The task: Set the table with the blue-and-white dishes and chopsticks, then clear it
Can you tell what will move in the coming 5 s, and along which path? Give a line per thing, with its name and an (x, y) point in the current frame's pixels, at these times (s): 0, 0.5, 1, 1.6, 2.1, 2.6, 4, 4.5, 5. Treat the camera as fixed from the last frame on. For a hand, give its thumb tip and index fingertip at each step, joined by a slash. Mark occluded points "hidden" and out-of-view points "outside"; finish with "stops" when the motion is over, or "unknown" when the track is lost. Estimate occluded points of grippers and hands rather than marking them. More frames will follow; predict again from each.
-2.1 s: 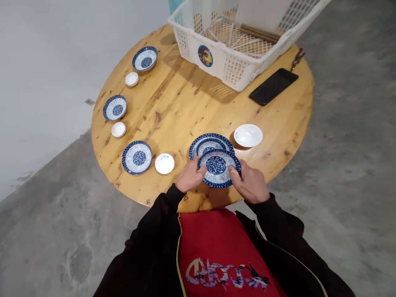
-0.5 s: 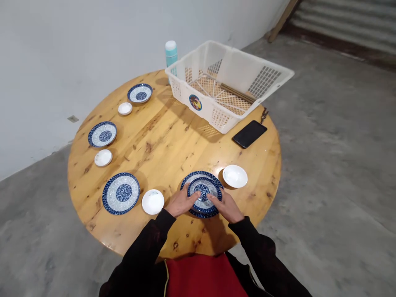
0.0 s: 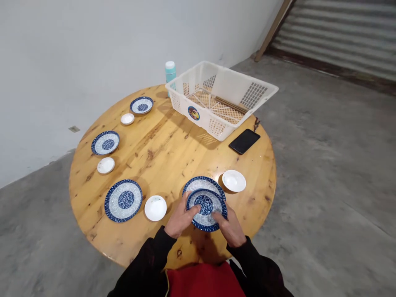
stack of blue-and-white bowls: (206, 209) (201, 239) (214, 259) outside (379, 289) (344, 226) (303, 94) (230, 92) (200, 96)
left hand: (199, 206)/(195, 193) (192, 240)/(193, 216) (205, 260)/(208, 231) outside/(340, 291) (377, 296)/(352, 257) (349, 229)/(329, 209) (314, 89)/(286, 85) (231, 91)/(227, 95) (200, 96)/(196, 101)
right hand: (212, 211)/(209, 200) (206, 242)/(205, 222) unknown

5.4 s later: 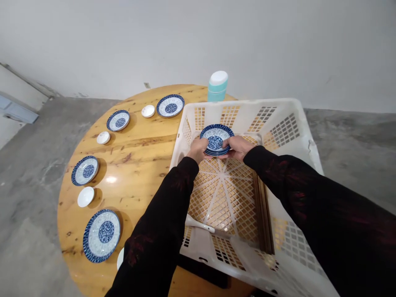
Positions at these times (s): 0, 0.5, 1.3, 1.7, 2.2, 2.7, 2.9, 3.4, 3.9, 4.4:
stack of blue-and-white bowls: (217, 139) (213, 140) (210, 134) (210, 134) (208, 134) (210, 138) stops
left hand: (212, 140)/(208, 140) (207, 141)/(204, 139) (205, 135)/(201, 135) (205, 134)/(201, 135) (206, 134)/(201, 135) (203, 159)/(205, 160) (173, 185)/(178, 181) (125, 277)/(137, 264) outside outside
right hand: (218, 148)/(222, 141) (213, 147)/(216, 140) (210, 142)/(214, 136) (210, 141)/(213, 137) (214, 131)/(217, 137) (227, 147)/(228, 150) (235, 161)/(235, 162) outside outside outside

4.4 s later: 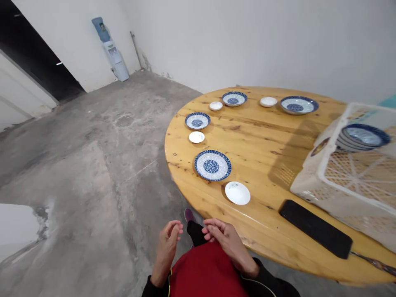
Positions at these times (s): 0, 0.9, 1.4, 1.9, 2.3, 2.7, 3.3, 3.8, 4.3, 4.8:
left hand: (180, 223)/(182, 224) (149, 177)/(153, 181) (127, 161)/(132, 165) (130, 132)/(133, 138) (137, 120)/(139, 126) (141, 101)/(144, 108) (154, 92)/(157, 99) (169, 80)/(169, 87) (188, 78)/(188, 85) (206, 68)/(206, 74)
right hand: (205, 224)/(203, 224) (163, 166)/(165, 170) (132, 161)/(135, 165) (140, 129)/(141, 132) (147, 114)/(147, 118) (147, 105)/(147, 106) (155, 95)/(155, 96) (175, 82)/(174, 81) (190, 81)/(190, 83) (204, 69)/(205, 73)

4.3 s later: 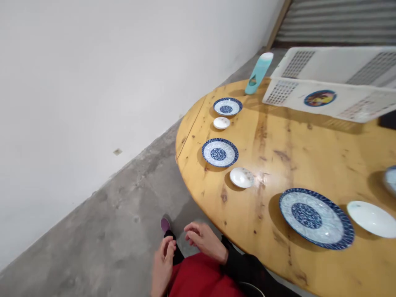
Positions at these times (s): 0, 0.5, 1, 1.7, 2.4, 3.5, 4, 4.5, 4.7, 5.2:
blue-and-white plate: (227, 106) (227, 106) (227, 106) (227, 106) hidden (233, 126) (222, 155) stops
left hand: (172, 240)/(174, 240) (143, 190)/(148, 192) (164, 166)/(167, 169) (190, 126)/(190, 130) unknown
right hand: (188, 234)/(184, 234) (159, 194)/(159, 194) (170, 171)/(172, 174) (189, 161)/(191, 168) (190, 151)/(192, 161) (211, 143)/(212, 150) (219, 158)/(213, 163) (219, 162)/(213, 167) (219, 162)/(214, 168) (222, 159)/(219, 166)

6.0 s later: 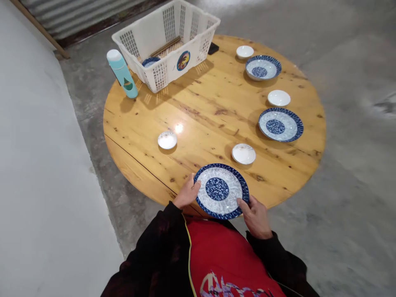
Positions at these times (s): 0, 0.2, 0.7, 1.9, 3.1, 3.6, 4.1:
blue-and-white plate: (220, 191) (228, 200) (296, 225) (342, 144) (284, 122) (281, 123) (276, 125)
left hand: (200, 180)/(201, 179) (207, 188)/(210, 187) (278, 215)/(272, 205) (318, 139)/(313, 137) (272, 131)/(271, 132) (267, 132)/(258, 130) (264, 130)/(254, 128)
right hand: (237, 198)/(236, 200) (246, 207)/(243, 203) (320, 231)/(299, 219) (361, 146)/(343, 149) (299, 116)/(294, 115) unknown

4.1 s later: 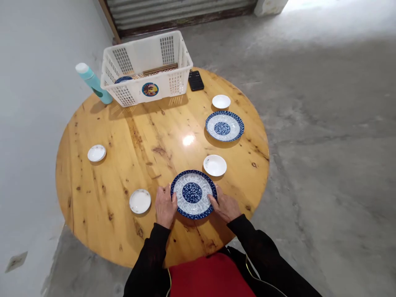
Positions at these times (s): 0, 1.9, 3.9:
blue-and-white plate: (193, 194) (352, 251) (234, 126)
left hand: (173, 192)/(170, 185) (353, 246)/(315, 224) unknown
right hand: (209, 195)/(213, 188) (389, 263)/(356, 241) (242, 114)/(242, 117)

